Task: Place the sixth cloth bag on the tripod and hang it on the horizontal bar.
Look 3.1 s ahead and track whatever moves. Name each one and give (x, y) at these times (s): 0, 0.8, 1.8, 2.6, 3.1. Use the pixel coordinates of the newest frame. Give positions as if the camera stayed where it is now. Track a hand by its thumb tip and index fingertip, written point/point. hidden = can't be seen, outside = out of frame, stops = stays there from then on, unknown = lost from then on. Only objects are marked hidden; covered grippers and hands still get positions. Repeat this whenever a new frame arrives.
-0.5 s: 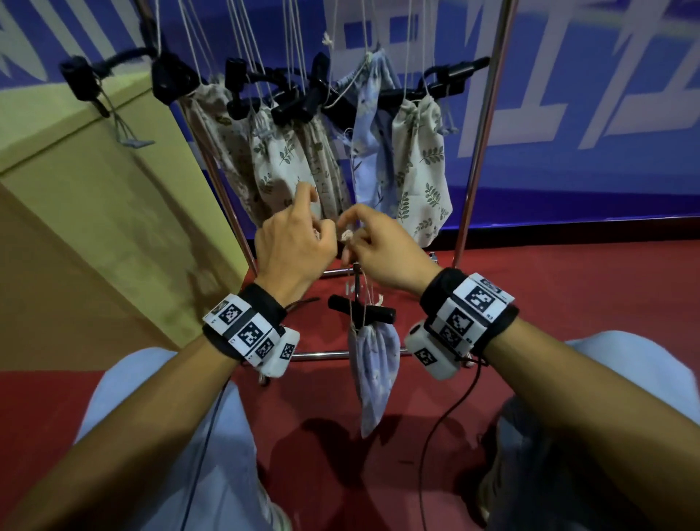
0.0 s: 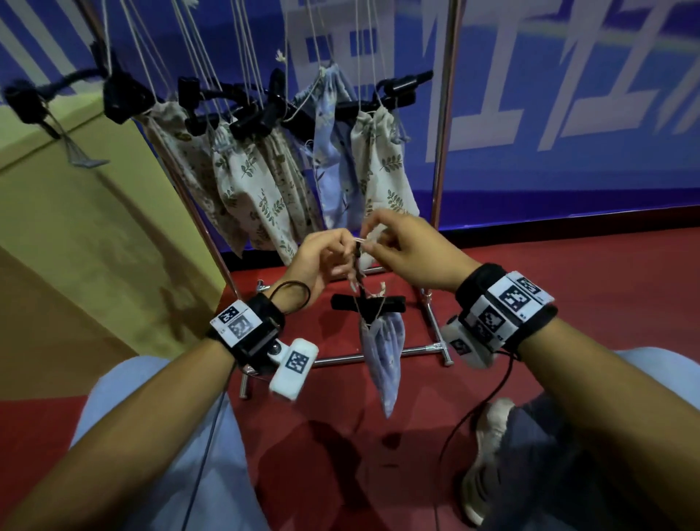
light blue drawstring cloth bag with black mount attached: (383, 345) (475, 280) (446, 64) (449, 123) (432, 139)
left hand: (347, 247)/(348, 254) (467, 165)/(433, 194) outside outside outside
right hand: (368, 243)/(370, 245) (498, 143)/(482, 167) outside outside outside

